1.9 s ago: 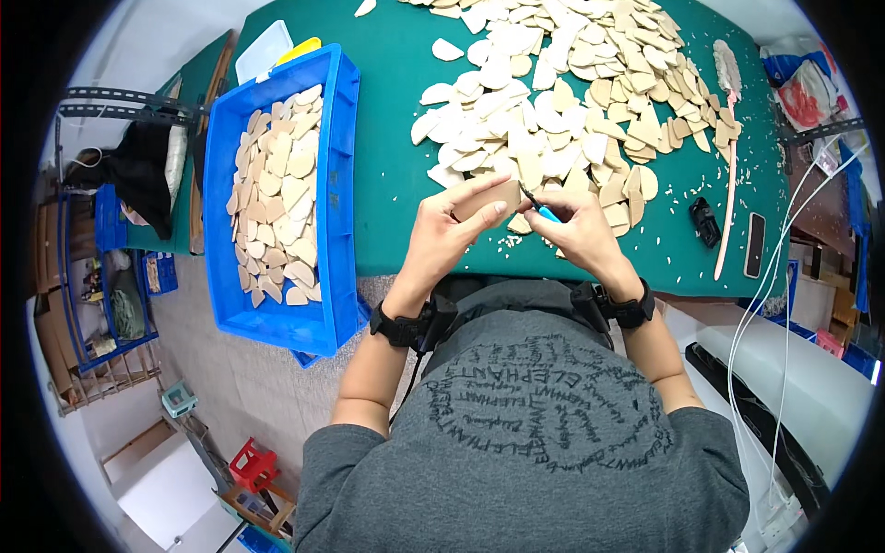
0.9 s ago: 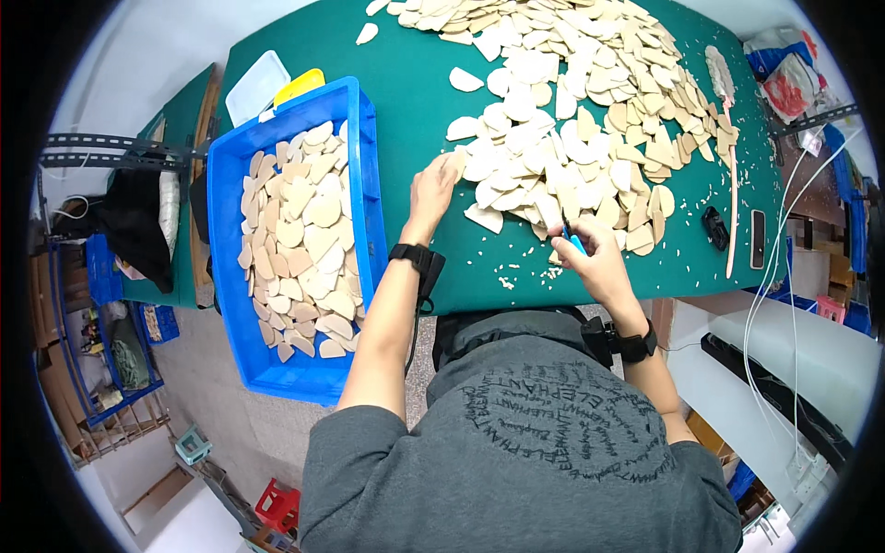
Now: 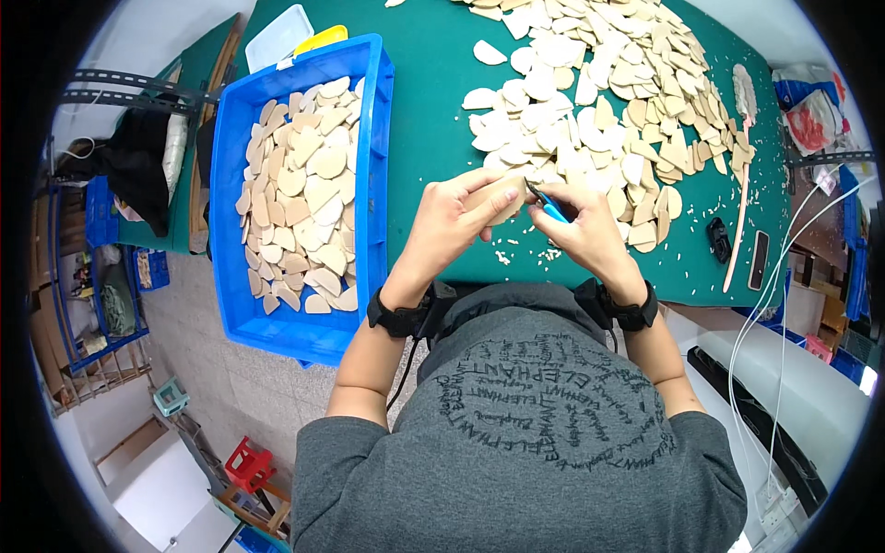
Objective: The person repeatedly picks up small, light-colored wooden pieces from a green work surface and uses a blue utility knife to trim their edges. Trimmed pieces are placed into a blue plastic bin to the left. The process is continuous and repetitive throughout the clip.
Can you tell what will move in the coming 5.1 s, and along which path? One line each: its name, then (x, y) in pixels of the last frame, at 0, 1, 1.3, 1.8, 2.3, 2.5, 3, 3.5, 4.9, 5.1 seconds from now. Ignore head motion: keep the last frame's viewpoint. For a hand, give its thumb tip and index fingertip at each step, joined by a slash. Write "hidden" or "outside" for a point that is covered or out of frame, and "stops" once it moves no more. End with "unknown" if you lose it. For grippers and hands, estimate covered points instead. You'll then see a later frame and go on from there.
blue-handled cutter: (549, 206) (595, 208) (577, 197) (557, 200) (558, 204) (562, 198) (603, 201) (582, 202) (565, 202) (563, 200)
half-round wooden piece: hidden (482, 132) (502, 168) (504, 190) (507, 194) (505, 197) hidden hidden hidden hidden
half-round wooden piece: hidden hidden hidden hidden hidden hidden hidden (507, 163) (511, 189) (511, 190)
left hand: (517, 191)/(516, 185) (496, 143)/(477, 133) (510, 171)/(513, 158) (509, 195)/(509, 176) (515, 198)/(511, 174) (507, 201)/(507, 185) (482, 155)/(462, 138) (526, 170)/(502, 156) (494, 200)/(498, 201) (493, 200)/(499, 201)
right hand: (535, 210)/(533, 197) (577, 207)/(574, 200) (561, 201)/(562, 184) (541, 207)/(539, 189) (546, 210)/(541, 199) (545, 207)/(539, 200) (583, 201)/(580, 196) (567, 206)/(563, 195) (554, 208)/(547, 191) (554, 209)/(545, 196)

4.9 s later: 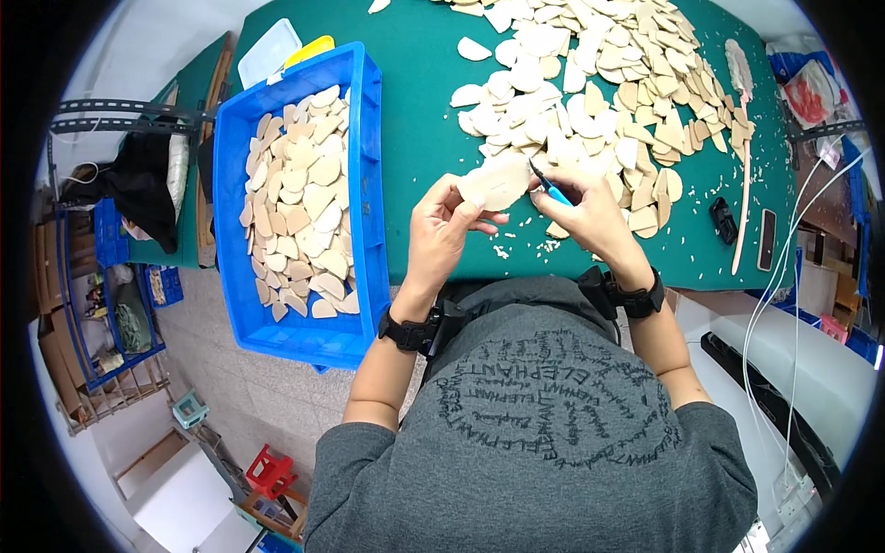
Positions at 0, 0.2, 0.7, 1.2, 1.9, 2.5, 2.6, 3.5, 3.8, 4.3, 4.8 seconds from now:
blue-handled cutter: (553, 191) (551, 190) (582, 186) (574, 206) (547, 200) (543, 198) (540, 197) (570, 210) (550, 203) stops
left hand: (478, 195)/(483, 195) (477, 195)/(484, 195) (331, 183)/(343, 174) (499, 171)/(491, 167) (501, 179)/(485, 179) (500, 179)/(480, 180) (493, 178)/(476, 181) (514, 189)/(506, 183) (521, 199)/(516, 188) stops
right hand: (541, 198)/(534, 182) (542, 199)/(534, 187) (564, 189)/(556, 187) (557, 209)/(554, 197) (530, 203)/(528, 185) (531, 204)/(526, 190) (526, 202)/(520, 191) (554, 214)/(556, 198) (535, 213)/(533, 190) (538, 213)/(535, 192) (539, 212)/(532, 198)

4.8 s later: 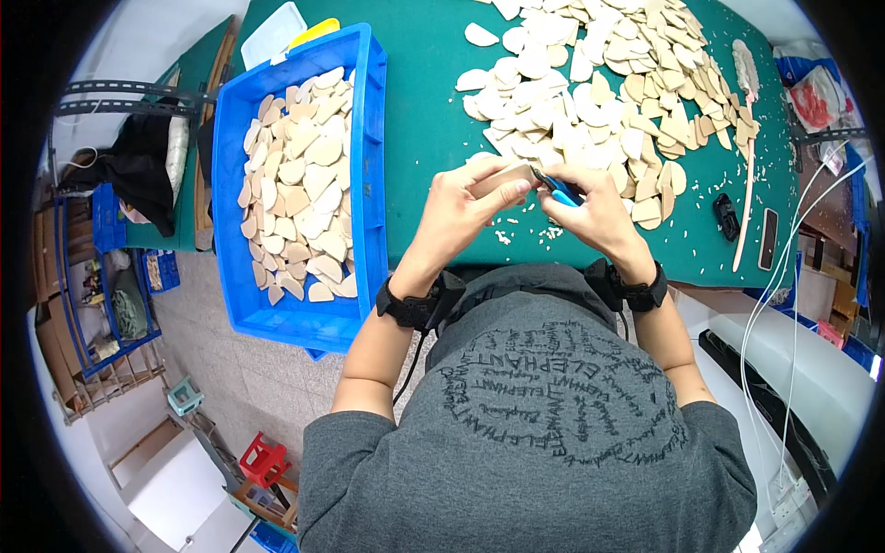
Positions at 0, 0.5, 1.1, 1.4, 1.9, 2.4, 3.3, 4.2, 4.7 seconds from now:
blue-handled cutter: (557, 188) (553, 190) (585, 194) (579, 199) (557, 182) (559, 177) (550, 179) (618, 199) (570, 176)
half-round wooden piece: (484, 159) (484, 159) (493, 169) (492, 147) (498, 161) (504, 163) (493, 166) hidden hidden
half-round wooden piece: hidden hidden hidden hidden hidden hidden hidden (531, 110) (513, 155)
left hand: (525, 186)/(520, 174) (523, 192)/(518, 176) (494, 177)/(495, 145) (490, 157)/(487, 155) (496, 172)/(491, 156) (504, 175)/(494, 164) (495, 178)/(488, 169) (538, 125)/(529, 117) (522, 154)/(515, 132)
right hand: (545, 195)/(538, 180) (541, 203)/(537, 188) (569, 196)/(565, 188) (562, 200)/(560, 187) (542, 190)/(540, 170) (546, 184)/(543, 166) (538, 189)/(534, 179) (603, 195)/(600, 187) (553, 183)/(549, 172)

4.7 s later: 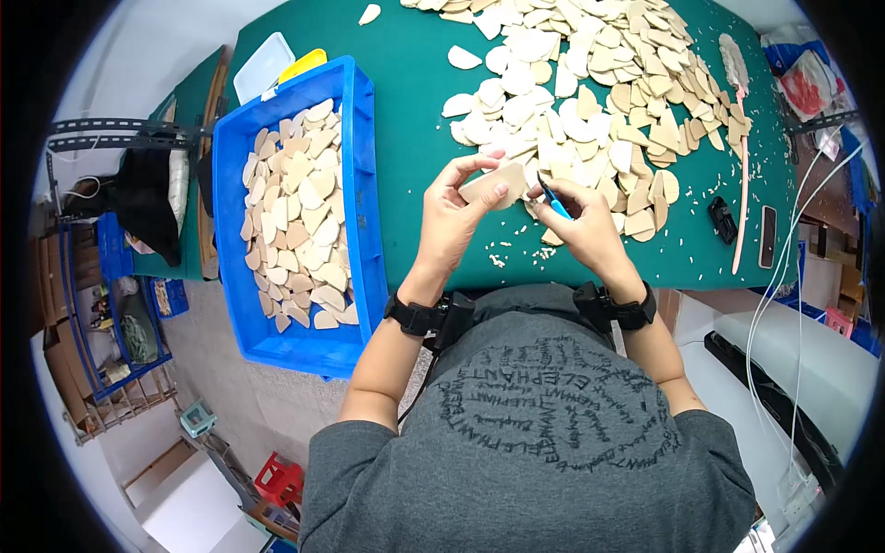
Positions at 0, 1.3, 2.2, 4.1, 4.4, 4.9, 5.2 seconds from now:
blue-handled cutter: (555, 200) (556, 196) (588, 202) (607, 193) (605, 212) (550, 210) (542, 207)
half-round wooden piece: (495, 187) (478, 204) hidden hidden hidden hidden hidden
half-round wooden piece: hidden hidden hidden hidden (494, 165) (477, 192) (476, 199)
left hand: (503, 185)/(496, 163) (490, 204)/(484, 182) (511, 152)/(492, 162) (399, 165)/(390, 164) (516, 171)/(506, 181) (496, 187)/(495, 174) (498, 190)/(490, 184)
right hand: (538, 210)/(534, 198) (539, 201)/(533, 195) (575, 206)/(572, 197) (587, 194)/(583, 188) (588, 212)/(585, 204) (533, 217)/(535, 190) (526, 216)/(524, 187)

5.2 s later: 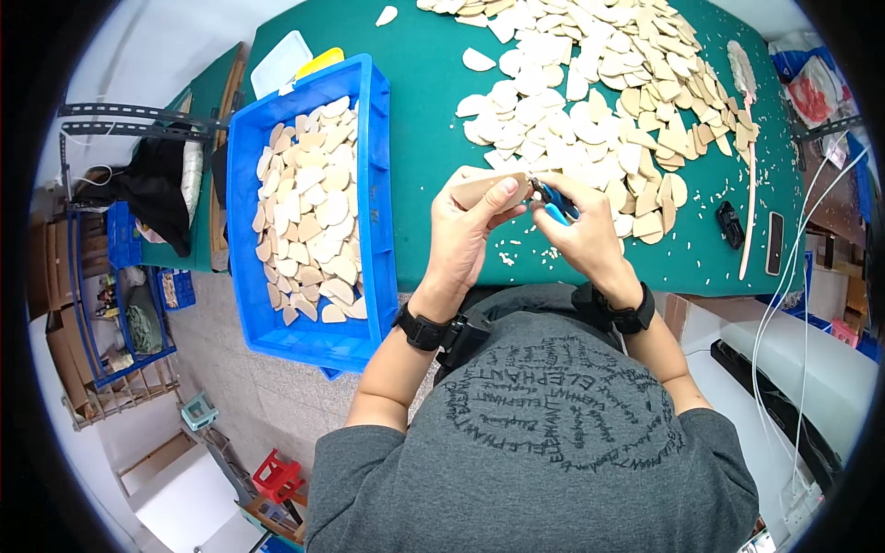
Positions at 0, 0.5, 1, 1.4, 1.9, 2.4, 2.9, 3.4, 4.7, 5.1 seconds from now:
blue-handled cutter: (552, 202) (555, 198) (553, 197) (552, 196) (562, 195) (602, 172) (642, 211) (631, 225) (523, 218) (522, 220)
half-round wooden piece: (488, 191) (495, 188) (491, 189) (491, 190) (493, 189) (504, 211) hidden hidden hidden hidden
half-round wooden piece: hidden hidden hidden hidden hidden hidden hidden (543, 183) (467, 220) (465, 223)
left hand: (510, 182)/(502, 177) (517, 176)/(506, 179) (515, 178)/(503, 178) (517, 180)/(504, 179) (515, 175)/(512, 173) (520, 199)/(523, 193) (353, 189)/(367, 182) (542, 185)/(540, 182) (474, 227)/(474, 195) (473, 230)/(474, 198)
right hand: (537, 210)/(535, 182) (540, 207)/(540, 177) (539, 204)/(536, 176) (540, 204)/(534, 181) (543, 199)/(542, 185) (577, 171)/(576, 180) (631, 217)/(627, 207) (619, 231)/(615, 222) (512, 231)/(510, 208) (510, 233)/(507, 217)

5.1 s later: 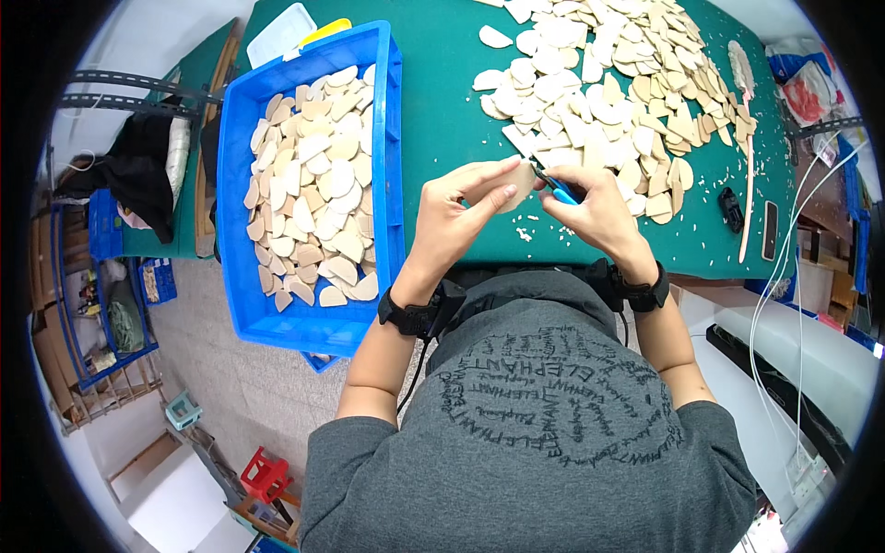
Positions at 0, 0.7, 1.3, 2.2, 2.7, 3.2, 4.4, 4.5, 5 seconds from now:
blue-handled cutter: (557, 188) (650, 175) (654, 181) (640, 179) (654, 171) (665, 185) (645, 178) (645, 178) (634, 180)
half-round wooden piece: hidden hidden (601, 164) (604, 173) (384, 148) hidden hidden hidden hidden
half-round wooden piece: hidden hidden hidden hidden hidden (569, 124) (612, 176) (611, 175) (599, 177)
left hand: (513, 194)/(514, 161) (390, 152)/(367, 136) (608, 159)/(600, 148) (614, 170)/(607, 150) (382, 135)/(358, 122) (581, 134)/(571, 127) (624, 176)/(617, 159) (624, 176)/(616, 159) (610, 175)/(600, 163)
right hand: (546, 200)/(541, 184) (631, 172)/(626, 172) (642, 182)/(641, 169) (631, 184)/(623, 167) (639, 174)/(635, 167) (652, 183)/(651, 173) (631, 184)/(628, 159) (630, 184)/(628, 159) (623, 187)/(617, 170)

